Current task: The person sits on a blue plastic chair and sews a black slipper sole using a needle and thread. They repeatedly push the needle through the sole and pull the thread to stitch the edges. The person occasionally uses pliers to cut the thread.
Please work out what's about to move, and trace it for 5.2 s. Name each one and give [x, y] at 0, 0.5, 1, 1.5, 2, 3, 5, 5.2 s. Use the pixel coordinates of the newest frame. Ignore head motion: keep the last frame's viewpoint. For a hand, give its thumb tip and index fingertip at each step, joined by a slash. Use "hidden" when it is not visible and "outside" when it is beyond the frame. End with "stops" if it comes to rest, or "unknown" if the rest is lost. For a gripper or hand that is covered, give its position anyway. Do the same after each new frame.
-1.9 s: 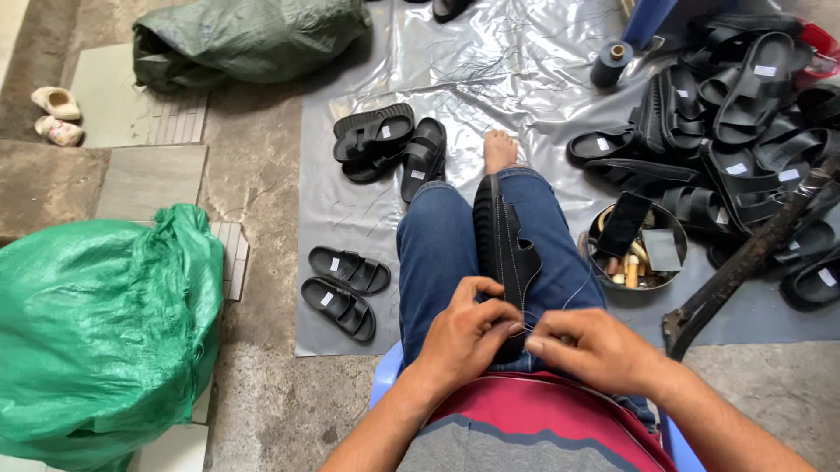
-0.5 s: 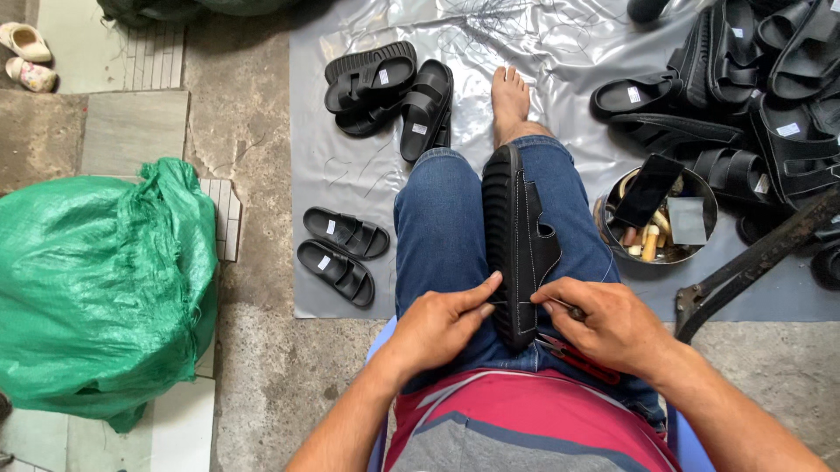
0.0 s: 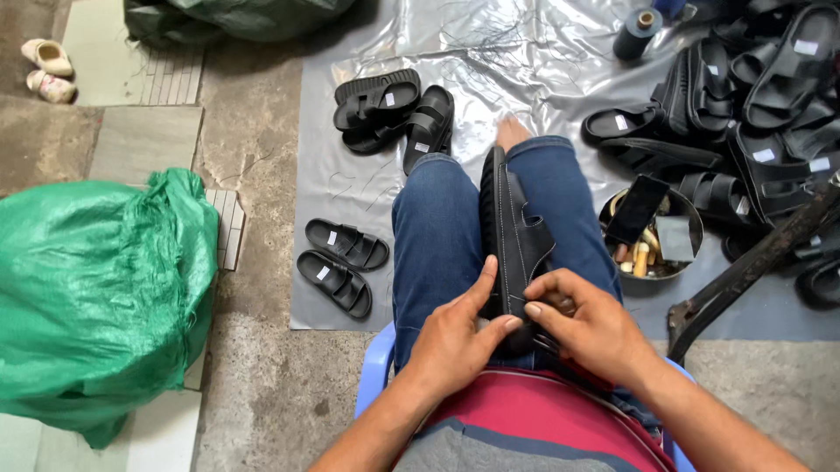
wooden-handled sewing awl: [558, 302] [577, 280] [522, 289] [521, 289] [525, 288] hidden hidden hidden
thin pale sewing thread: [520, 300] [516, 293] [498, 288] [498, 288] [501, 287] [507, 287] [553, 288] [523, 297]
left hand: [514, 325]/[496, 258] [434, 286]/[447, 291] [495, 317]/[492, 249] [501, 314]/[497, 245] [516, 312]/[508, 246] [497, 302]/[505, 297] [486, 309]/[494, 285] [473, 308]/[482, 289]
right hand: [530, 308]/[528, 300] [566, 302]/[559, 267] [553, 302]/[517, 287] [556, 302]/[517, 287] [551, 296]/[522, 285] [540, 306]/[519, 283] [682, 232]/[668, 194] [552, 302]/[551, 287]

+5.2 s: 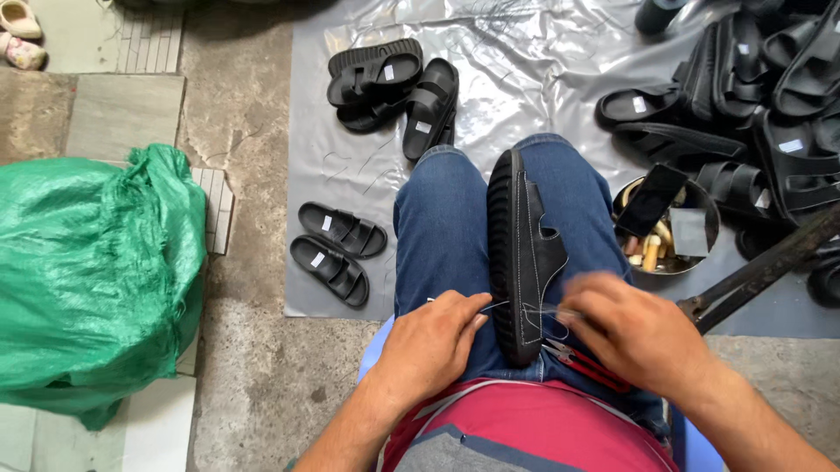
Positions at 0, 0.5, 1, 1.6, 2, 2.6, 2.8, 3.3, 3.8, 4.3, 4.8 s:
wooden-handled sewing awl: hidden [567, 285] [553, 290] [535, 294] [532, 293] [538, 293] [541, 294] [552, 298] [564, 302] [577, 307] [698, 306]
thin pale sewing thread: [535, 312] [531, 295] [490, 304] [526, 302] [516, 301] [501, 299] [498, 310] [531, 305] [562, 301] [531, 300] [569, 277]
left hand: [480, 322]/[489, 299] [508, 331]/[502, 277] [382, 275]/[384, 271] [513, 323]/[506, 254] [519, 321]/[510, 253] [501, 311]/[499, 272] [469, 334]/[474, 333] [501, 304]/[515, 277] [538, 313]/[539, 288] [516, 302]/[521, 297] [513, 323]/[516, 310]
right hand: [566, 317]/[565, 300] [538, 287]/[535, 278] [582, 314]/[543, 283] [572, 310]/[530, 289] [565, 323]/[532, 289] [551, 307]/[531, 284] [561, 308]/[533, 286] [551, 310]/[532, 286] [620, 322]/[576, 278] [543, 305]/[566, 330] [698, 229]/[696, 243]

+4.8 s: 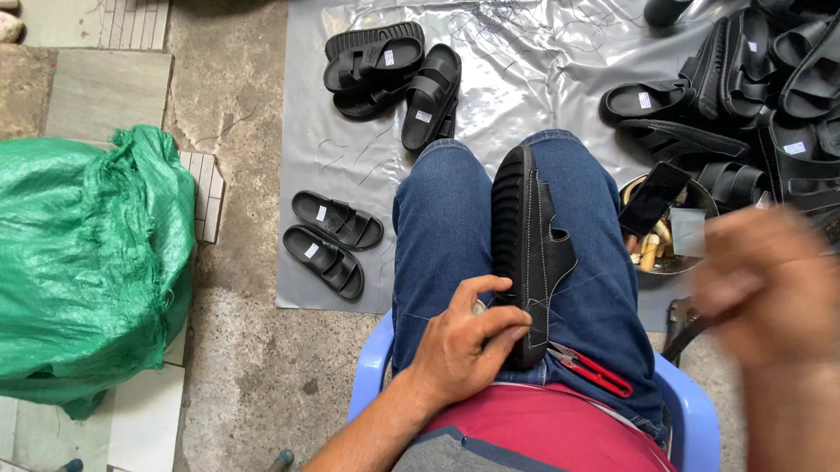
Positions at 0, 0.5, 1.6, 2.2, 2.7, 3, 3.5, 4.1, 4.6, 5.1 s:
wooden-handled sewing awl: [711, 319] [577, 297] [550, 290] [542, 291] [540, 292] [541, 290] [538, 287] [537, 292] [542, 290] [544, 294]
thin pale sewing thread: [577, 283] [538, 302] [531, 301] [531, 301] hidden hidden hidden [489, 311] [505, 296] hidden
left hand: [520, 330]/[523, 317] [494, 352]/[506, 362] [491, 313]/[490, 274] [519, 318]/[518, 259] [527, 318]/[524, 261] [527, 315]/[525, 260] [523, 313]/[519, 256] [463, 336]/[464, 335] [493, 298]/[488, 285] [494, 307]/[528, 253]
right hand: [715, 239]/[712, 254] [548, 298]/[545, 289] [587, 317]/[547, 283] [585, 307]/[539, 285] [577, 313]/[544, 284] [569, 297]/[542, 289] [556, 295]/[537, 288] [553, 305]/[540, 289] [546, 311]/[542, 277] [558, 311]/[540, 268]

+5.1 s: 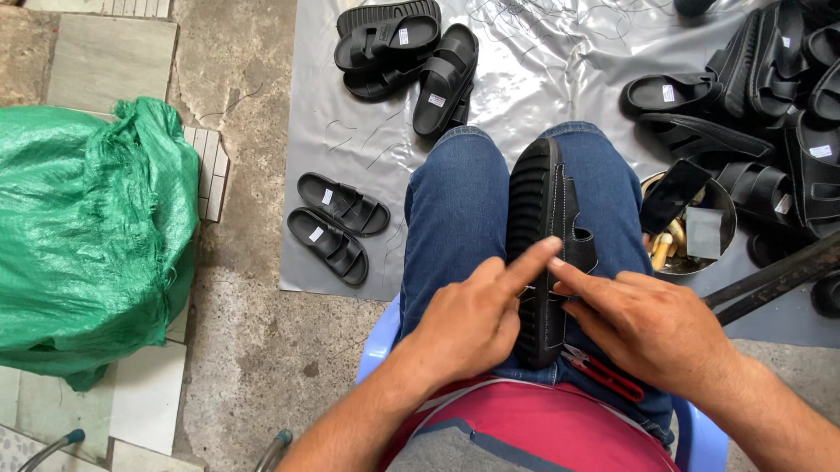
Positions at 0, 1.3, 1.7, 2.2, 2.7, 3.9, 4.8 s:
wooden-handled sewing awl: [562, 294] [635, 305] [613, 302] [583, 314] hidden [615, 313] [556, 285]
thin pale sewing thread: hidden [566, 298] [563, 302] [557, 318] hidden [552, 299] [535, 290]
left hand: [510, 306]/[549, 251] [547, 301]/[553, 294] [554, 314]/[564, 290] [548, 342]/[552, 327] [516, 327]/[537, 300] [469, 291]/[477, 266] [535, 313]/[532, 244]
right hand: [575, 312]/[559, 267] [586, 305]/[585, 305] [577, 308]/[574, 317] [570, 305]/[573, 291] unknown

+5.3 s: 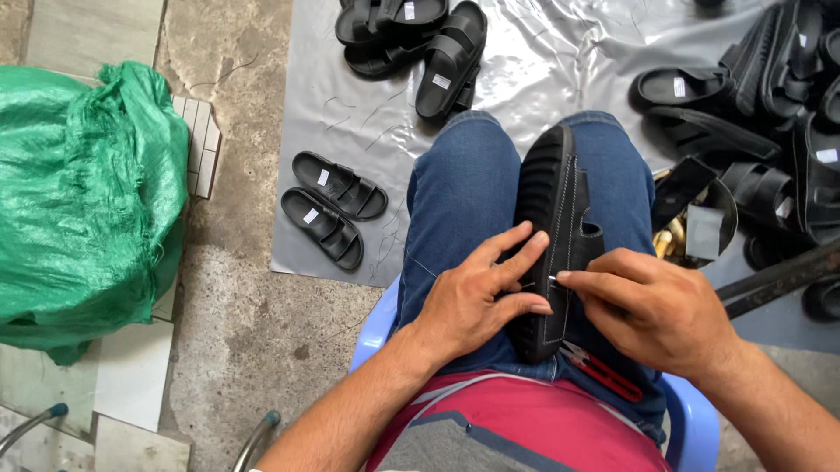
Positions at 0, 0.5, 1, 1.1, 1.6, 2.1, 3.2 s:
wooden-handled sewing awl: [560, 279] [563, 276] [576, 288] [576, 288] [582, 284] [648, 276] [611, 296]
thin pale sewing thread: [528, 286] [517, 293] [508, 300] [516, 306] [539, 276] [586, 288] [563, 289]
left hand: [546, 308]/[544, 237] [549, 307]/[544, 235] [470, 321]/[470, 321] [481, 332]/[482, 332] [525, 286]/[516, 255] [532, 291]/[566, 243] [542, 287]/[548, 285]
right hand: [591, 292]/[567, 274] [574, 286]/[575, 286] [582, 305]/[568, 280] [579, 306]/[566, 279] [572, 305]/[570, 272] [656, 312]/[619, 266] [584, 302]/[569, 247]

